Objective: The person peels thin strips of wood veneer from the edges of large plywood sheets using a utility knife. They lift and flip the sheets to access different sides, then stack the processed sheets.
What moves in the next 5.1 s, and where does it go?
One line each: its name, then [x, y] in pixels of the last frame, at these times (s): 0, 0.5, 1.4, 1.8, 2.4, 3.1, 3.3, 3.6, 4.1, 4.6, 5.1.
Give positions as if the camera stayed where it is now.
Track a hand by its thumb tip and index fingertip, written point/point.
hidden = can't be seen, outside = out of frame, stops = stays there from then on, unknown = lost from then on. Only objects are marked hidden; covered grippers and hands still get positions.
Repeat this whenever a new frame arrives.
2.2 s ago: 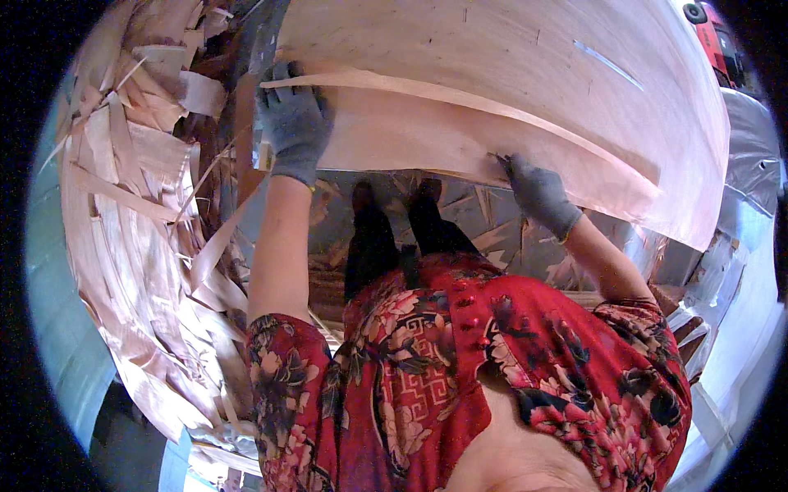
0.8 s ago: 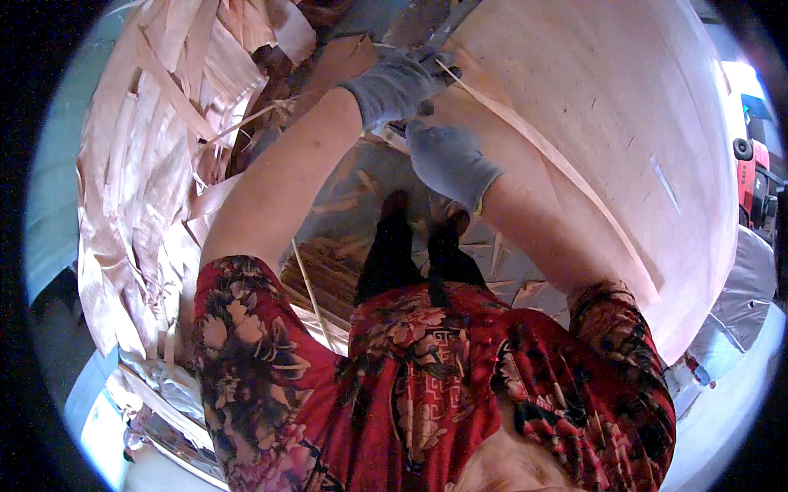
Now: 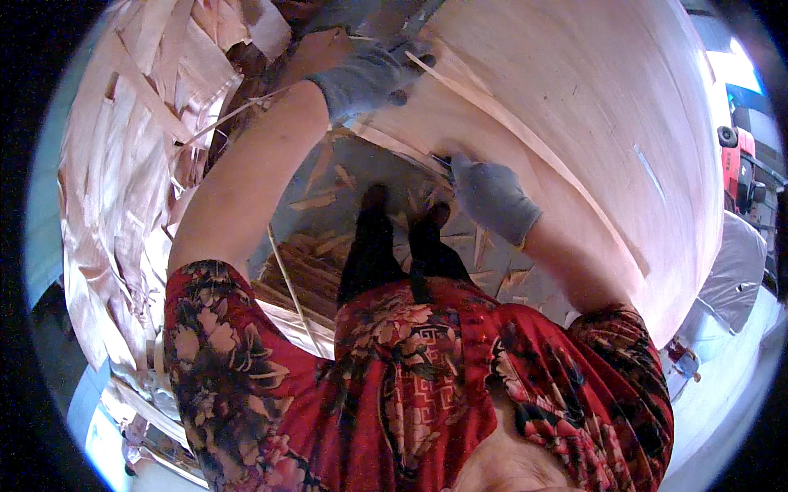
black utility knife: [442, 161] [469, 171] [534, 190] [582, 195] [607, 284] [572, 153] [563, 221] stops
long narrow veneer strip: [542, 150] [542, 150] [542, 150] [542, 150] [581, 262] [580, 264] [580, 264] hidden hidden hidden hidden
strip of white tape: [649, 173] [649, 173] [649, 173] [649, 173] [649, 173] [649, 173] [649, 173] [649, 173] [633, 176] [640, 186] [643, 185]
left hand: [413, 86]/[434, 62] [435, 122]/[427, 54] [411, 135]/[407, 52] [421, 131]/[414, 50] [446, 124]/[441, 51] [477, 141]/[478, 68] [476, 158]/[479, 81] [431, 153]/[437, 79] [596, 162]/[626, 132] [584, 157]/[616, 128] unknown
right hand: [459, 183]/[465, 172] [475, 191]/[479, 182] [532, 199]/[531, 194] [567, 203]/[570, 191] [595, 286]/[602, 277] [530, 145]/[540, 133] [569, 169]/[578, 162] [644, 204]/[651, 196] [660, 228]/[669, 222] [664, 229]/[668, 224] [654, 215]/[656, 209]

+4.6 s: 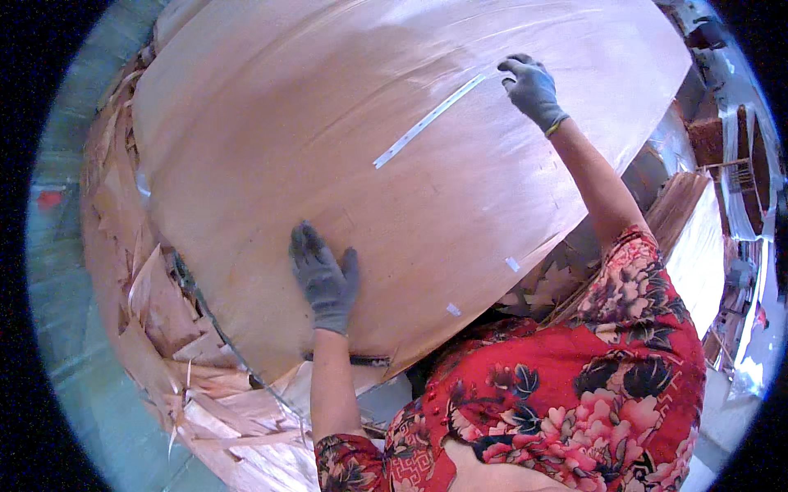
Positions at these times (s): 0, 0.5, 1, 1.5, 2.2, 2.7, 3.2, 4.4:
strip of white tape: [428, 119] [428, 114] [394, 120] [348, 206] [349, 475] [416, 410] [447, 379] [423, 344]
right hand: [500, 78]/[495, 67] [483, 85]/[477, 78] [426, 88]/[429, 79] [283, 299]/[257, 295] [429, 445]/[434, 400] [458, 417]/[489, 371] [453, 397]/[447, 389] [424, 330]/[428, 333]

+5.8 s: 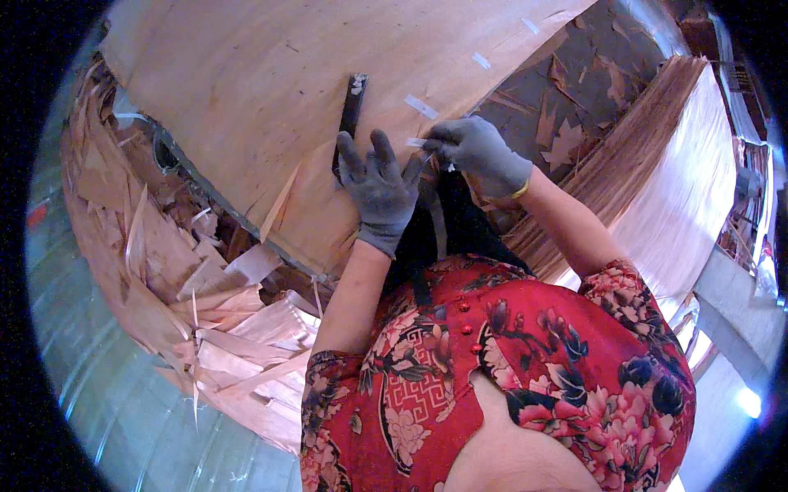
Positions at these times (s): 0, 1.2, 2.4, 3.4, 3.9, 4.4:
black utility knife: [350, 121] [350, 121] [350, 121] [304, 85] [316, 87] [316, 87]
strip of white tape: [421, 144] [419, 139] hidden [308, 89] [485, 224] [329, 188]
left hand: [420, 157]/[380, 128] [435, 179]/[425, 142] [319, 216]/[303, 178] [307, 219]/[250, 188] [286, 194]/[258, 155] [280, 191]/[253, 152]
right hand: [433, 143]/[434, 141] [426, 139]/[440, 137] [374, 166]/[375, 162] [311, 81]/[305, 73] [506, 231]/[495, 206] [337, 175]/[340, 177]

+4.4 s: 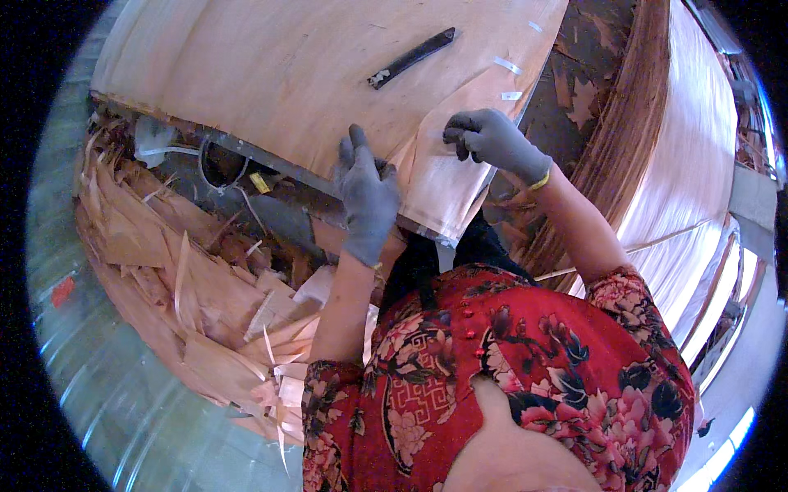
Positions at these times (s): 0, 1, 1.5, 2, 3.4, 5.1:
strip of white tape: [443, 150] [418, 131] hidden hidden [373, 176] hidden
left hand: [385, 167]/[351, 129] [386, 167]/[341, 140] [434, 166]/[416, 126] [438, 161]/[431, 125] [415, 225]/[374, 193] [440, 212]/[416, 172]
right hand: [452, 134]/[450, 139] [426, 129]/[439, 135] [428, 122]/[447, 125] [454, 165]/[457, 159] [381, 177]/[397, 176] [424, 163]/[445, 166]

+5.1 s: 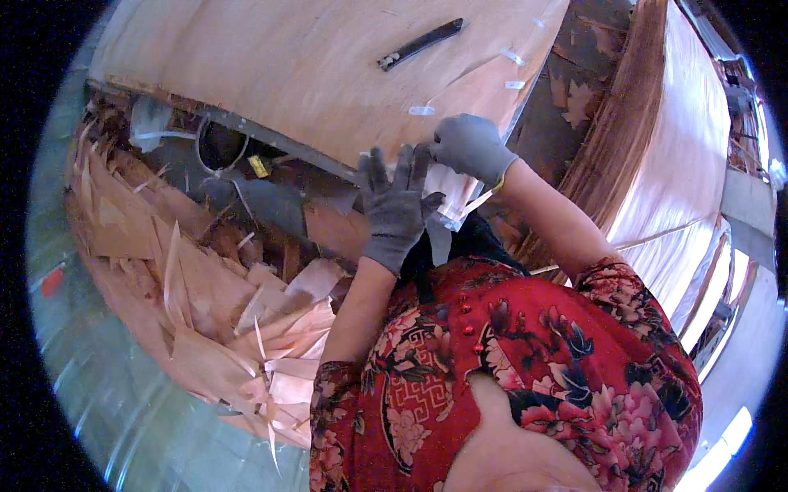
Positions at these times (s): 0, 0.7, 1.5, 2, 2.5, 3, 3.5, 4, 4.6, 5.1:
black utility knife: [420, 44] [420, 44] [420, 44] [420, 44] [420, 44] [420, 44] [420, 44] [420, 44] [407, 24] [539, 213]
left hand: [445, 194]/[421, 154] [449, 165]/[419, 112] [465, 106]/[473, 79] [410, 153]/[379, 116] [418, 152]/[381, 113] [383, 146]/[346, 113] [356, 159]/[320, 128] [428, 153]/[410, 113] [424, 148]/[406, 111] [409, 127]/[389, 87]
right hand: [429, 146]/[449, 150] [473, 76]/[480, 87] [479, 111]/[483, 112] [459, 94]/[458, 95] [449, 73]/[476, 27] [420, 86]/[456, 46] [401, 119]/[424, 70] [468, 51]/[489, 20] [417, 35]/[412, 20] [530, 219]/[530, 218]

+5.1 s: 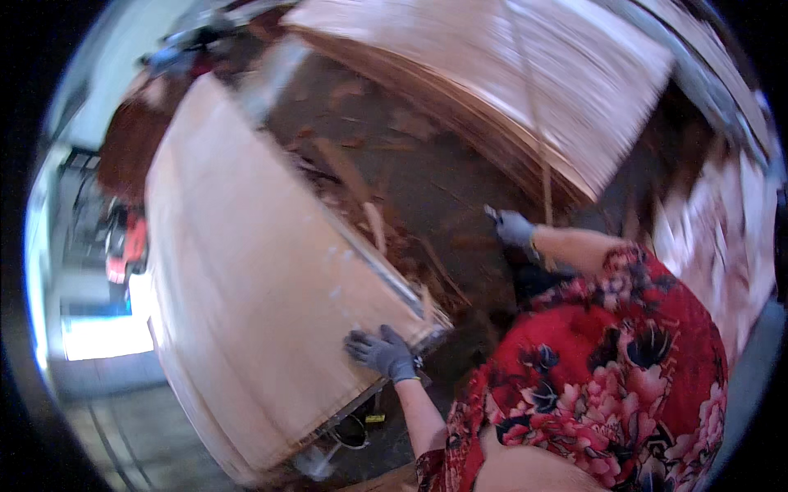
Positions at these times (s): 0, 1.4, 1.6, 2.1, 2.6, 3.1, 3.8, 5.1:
black utility knife: [492, 214] [536, 221] [488, 252] [357, 355] [392, 389] [369, 396] [358, 421] [344, 389]
long thin wooden stick: [532, 105] [483, 100] [380, 143] [240, 314] [250, 314] [252, 334] [243, 309] [234, 313]
large wood veneer sheet: [252, 283] [210, 324] [211, 340] [207, 357] [208, 370] [202, 360] [198, 364] [204, 353]
left hand: [382, 327]/[351, 333] [378, 373]/[339, 374] [365, 403]/[330, 409] [362, 447]/[340, 454] [326, 441]/[296, 448] [315, 458]/[297, 460] [261, 441]/[248, 445] [267, 432]/[255, 430]
right hand: [496, 225]/[498, 223] [521, 231]/[519, 228] [478, 267]/[477, 268] [353, 366]/[352, 365] [388, 397]/[388, 395] [365, 402]/[365, 401] [361, 422]/[359, 419] [342, 391]/[345, 393]

